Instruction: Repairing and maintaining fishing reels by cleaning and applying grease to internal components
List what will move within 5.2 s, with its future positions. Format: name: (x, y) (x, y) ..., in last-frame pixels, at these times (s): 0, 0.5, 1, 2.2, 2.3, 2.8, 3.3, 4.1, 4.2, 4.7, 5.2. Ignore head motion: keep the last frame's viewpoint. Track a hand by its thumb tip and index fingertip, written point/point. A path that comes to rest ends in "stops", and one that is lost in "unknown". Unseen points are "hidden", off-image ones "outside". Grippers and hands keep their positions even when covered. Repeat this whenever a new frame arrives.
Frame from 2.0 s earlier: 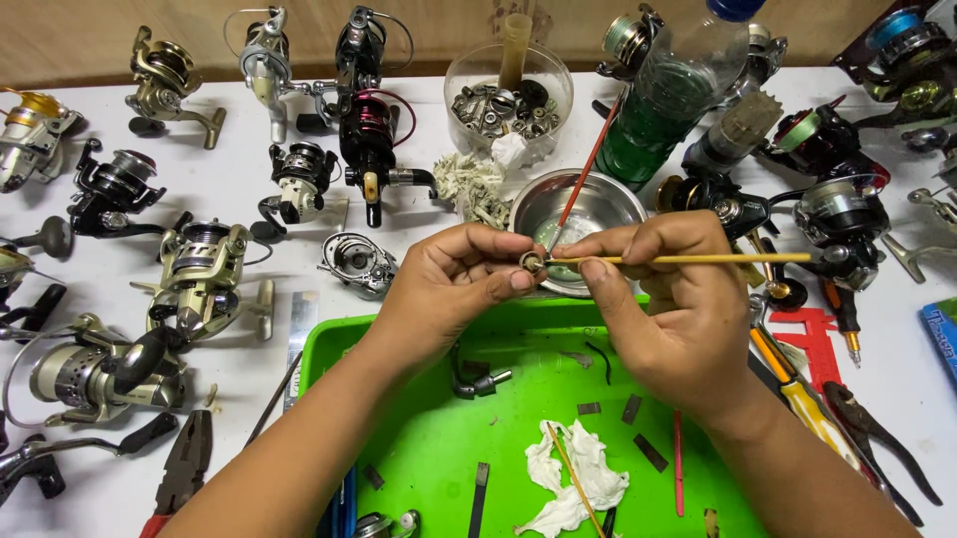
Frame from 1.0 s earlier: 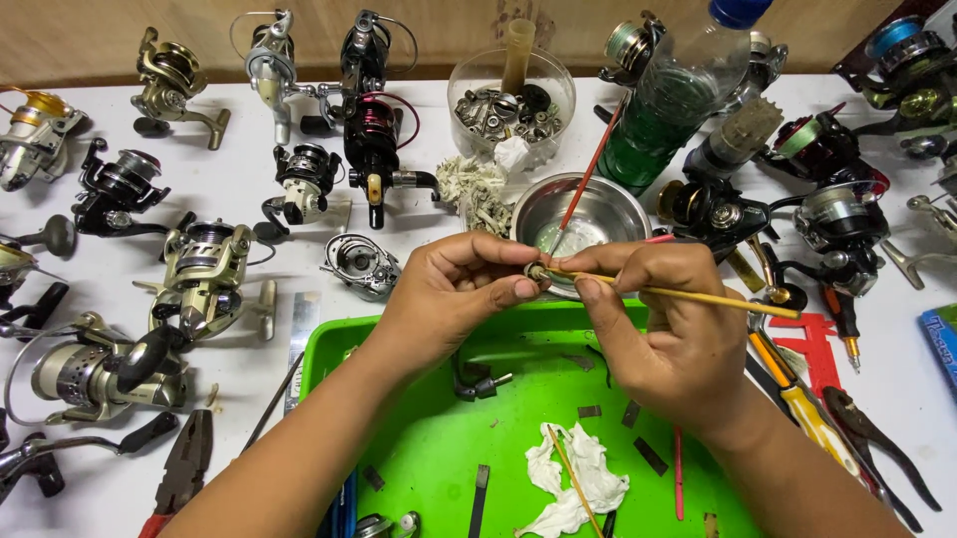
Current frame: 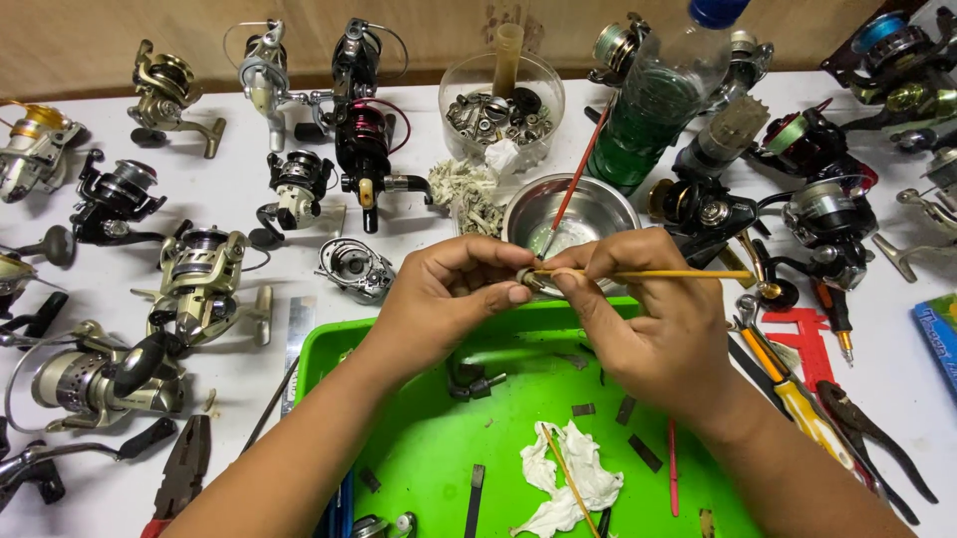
small metal pinion gear: (532, 278) (522, 269) (522, 271) (517, 268) (518, 269) (510, 263) (516, 268) (525, 274) stops
long yellow wooden stick: (646, 275) (644, 303) (649, 303) (646, 307) (645, 307) (656, 318) (650, 309) (632, 330) (632, 330) (645, 305) (639, 296)
left hand: (526, 297)/(527, 264) (513, 278)/(525, 253) (511, 277)/(527, 252) (500, 264)/(532, 252) (501, 263)/(533, 251) (495, 260)/(525, 246) (502, 266)/(530, 245) (510, 278)/(529, 236) stops
right hand: (565, 281)/(593, 283) (564, 288)/(567, 278) (569, 291)/(579, 285) (566, 295)/(580, 293) (563, 297)/(573, 292) (569, 297)/(587, 299) (570, 296)/(582, 290) (558, 307)/(564, 302) (560, 305)/(566, 305) (563, 300)/(580, 292) (566, 288)/(571, 284)

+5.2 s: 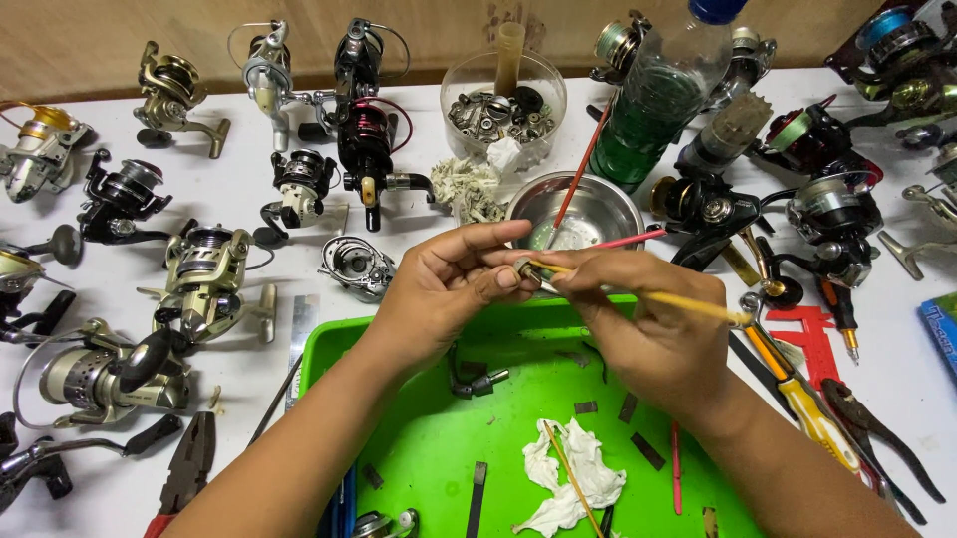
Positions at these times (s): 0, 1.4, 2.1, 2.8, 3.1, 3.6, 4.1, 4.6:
long yellow wooden stick: (640, 291) (645, 316) (646, 280) (649, 322) (631, 342) (652, 336) (655, 317) (642, 326)
left hand: (513, 279)/(525, 230) (516, 278)/(526, 258) (520, 287)/(522, 250) (515, 287)/(520, 258) (521, 291)/(531, 258) (517, 283)/(524, 250) (525, 294)/(527, 236) (526, 294)/(525, 236)
right hand: (566, 285)/(571, 280) (562, 299)/(579, 296) (557, 282)/(578, 281) (561, 300)/(581, 301) (564, 309)/(562, 307) (566, 306)/(589, 309) (563, 299)/(583, 301) (553, 299)/(577, 302)

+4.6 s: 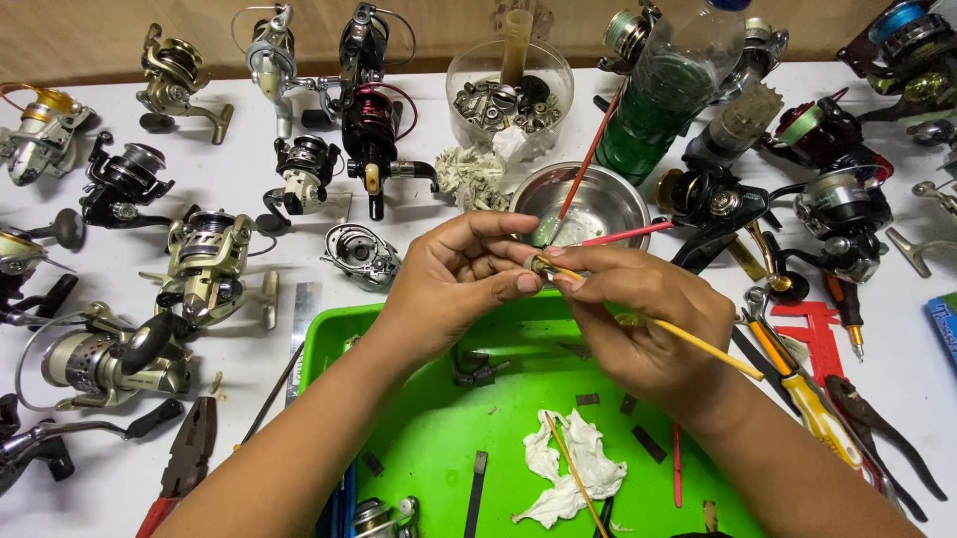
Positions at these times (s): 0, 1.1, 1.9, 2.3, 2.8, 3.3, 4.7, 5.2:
small metal pinion gear: (538, 266) (540, 273) (536, 261) (536, 260) (538, 262) (536, 258) (565, 392) (538, 351)
long yellow wooden stick: (648, 317) (659, 313) (643, 303) (640, 298) (640, 282) (652, 231) (643, 438) (629, 425)
short wooden stick: (576, 474) (576, 474) (576, 474) (576, 474) (576, 474) (576, 474) (576, 502) (564, 445)
crumpled white tissue: (574, 468) (574, 468) (574, 468) (574, 468) (574, 468) (574, 468) (573, 489) (557, 443)
left hand: (530, 285)/(530, 226) (528, 286)/(527, 259) (524, 274)/(532, 232) (523, 270)/(531, 243) (525, 265)/(539, 244) (534, 279)/(540, 243) (573, 413)/(581, 384) (547, 373)/(555, 346)
right hand: (557, 289)/(582, 292) (567, 295)/(587, 294) (561, 278)/(573, 279) (560, 280)/(566, 278) (561, 277)/(570, 272) (572, 254)/(579, 242) (607, 474)/(579, 444) (639, 510)/(616, 416)

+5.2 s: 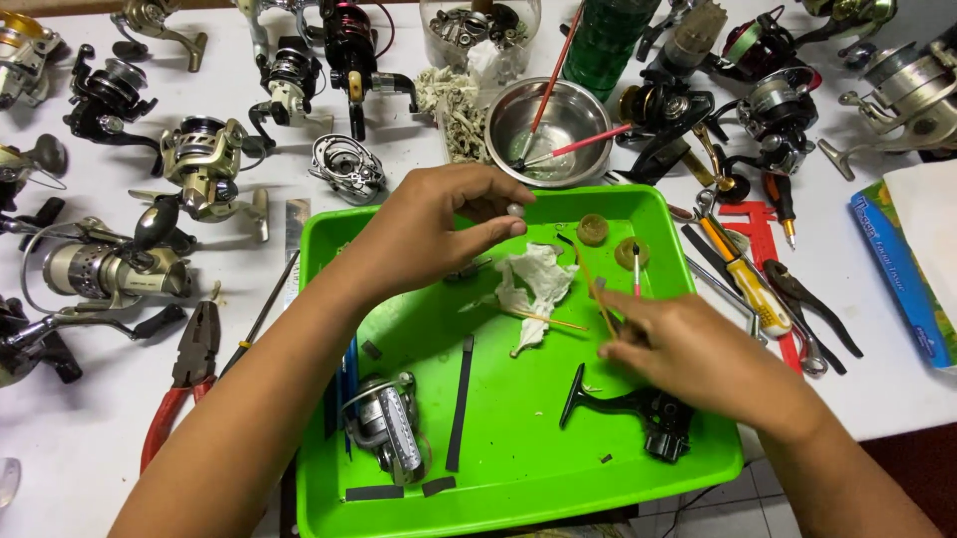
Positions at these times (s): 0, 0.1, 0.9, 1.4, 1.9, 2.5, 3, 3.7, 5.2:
small metal pinion gear: (516, 211) (518, 206) hidden hidden hidden hidden (558, 193) (470, 96) (464, 237)
long yellow wooden stick: (597, 296) (593, 326) (605, 336) stops
crumpled white tissue: (535, 290) (535, 290) (518, 208) (571, 170) (587, 202) (562, 191) (564, 200) (561, 245) (525, 315)
reel crank handle: (467, 271) (467, 271) (467, 271) (467, 271) (467, 271) (467, 271) (467, 271) (467, 271) (446, 272)
left hand: (524, 229)/(530, 206) (519, 221)/(537, 193) (499, 229)/(525, 140) (554, 185)/(554, 127) (573, 188)/(562, 190) (543, 188)/(545, 181) (545, 176)/(547, 178) (473, 100)/(477, 90) (420, 246)/(430, 227)
right hand: (606, 360)/(585, 289) (603, 363)/(598, 324) (536, 216)/(518, 208) (578, 179)/(580, 157) (602, 180)/(593, 193) (558, 201)/(554, 174) (591, 176)/(578, 158) (593, 228)/(575, 221) (472, 279)/(475, 259)

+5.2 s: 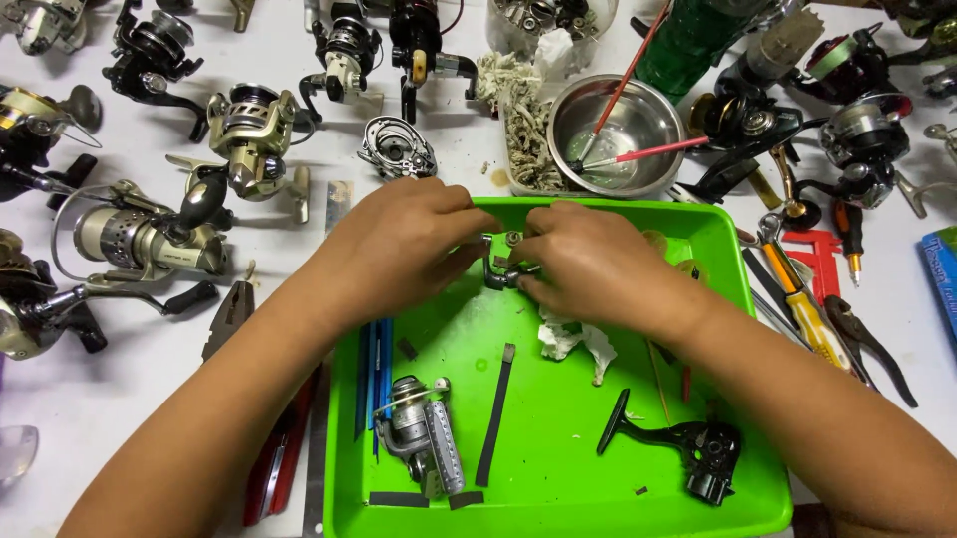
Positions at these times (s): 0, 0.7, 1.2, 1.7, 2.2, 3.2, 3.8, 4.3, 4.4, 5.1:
reel crank handle: (495, 275) (537, 248) (560, 226) (581, 194) (622, 162) (614, 128) (608, 135) (607, 129) (610, 131) (602, 161)
red-handled pliers: (227, 326) (227, 326) (206, 357) (188, 334) (205, 331) stops
thin file with black and yellow handle: (320, 291) (320, 291) (275, 291) (264, 289) (274, 279) (305, 245) stops
red utility knife: (278, 463) (278, 463) (275, 378) (254, 362) hidden hidden hidden hidden hidden hidden
left hand: (478, 249)/(491, 230) (322, 382)/(315, 329) (285, 406)/(263, 338) (272, 395)/(225, 312) (607, 170)/(637, 138) (603, 144)/(608, 124) (595, 142)/(586, 157) (589, 148)/(588, 129) (587, 153)/(586, 130) (575, 180)/(587, 162)
right hand: (522, 286)/(526, 264) (567, 262)/(560, 239) (594, 247)/(588, 219) (613, 211)/(612, 191) (630, 190)/(629, 165) (621, 153)/(633, 131) (601, 159)/(614, 137) (618, 148)/(619, 112) (618, 144)/(621, 107) (600, 169)/(604, 139)

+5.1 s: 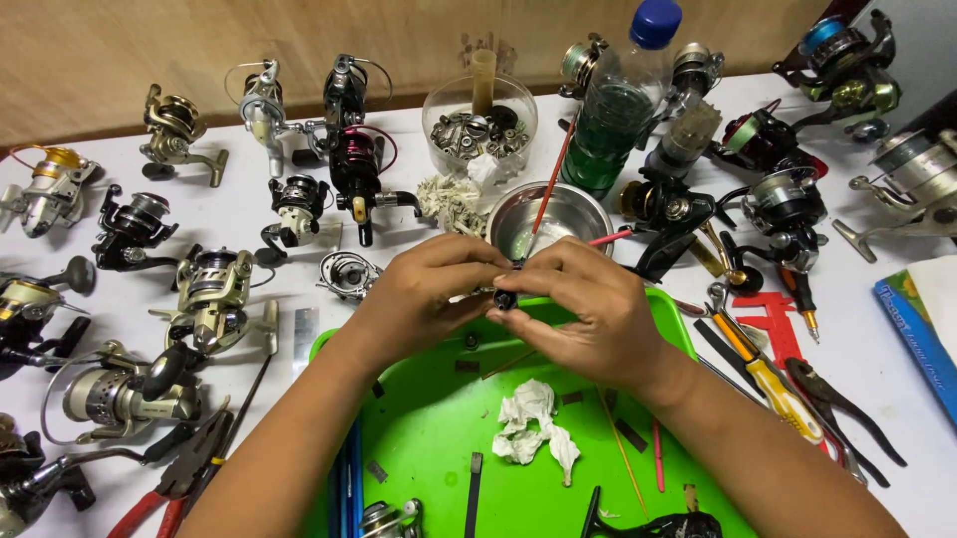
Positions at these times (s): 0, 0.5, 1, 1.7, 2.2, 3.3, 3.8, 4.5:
reel crank handle: (505, 294) (513, 267) (506, 260) (480, 261) (459, 237) (459, 237) (504, 202) (504, 217)
orange-red paintbrush: (555, 175) (555, 175) (555, 175) (555, 175) (555, 175) (599, 171) (658, 168) (659, 200)
left hand: (499, 298)/(504, 285) (496, 291)/(501, 282) (491, 281)/(496, 279) (488, 277)/(488, 247) (462, 250)/(462, 235) (463, 247)/(461, 236) (508, 216)/(506, 202) (505, 231)/(508, 210)
right hand: (502, 303)/(497, 282) (495, 313)/(484, 306) (497, 310)/(484, 306) (513, 283)/(527, 213) (564, 243)/(571, 241) (557, 198)/(559, 190) (603, 189)/(614, 181) (581, 206)/(588, 203)

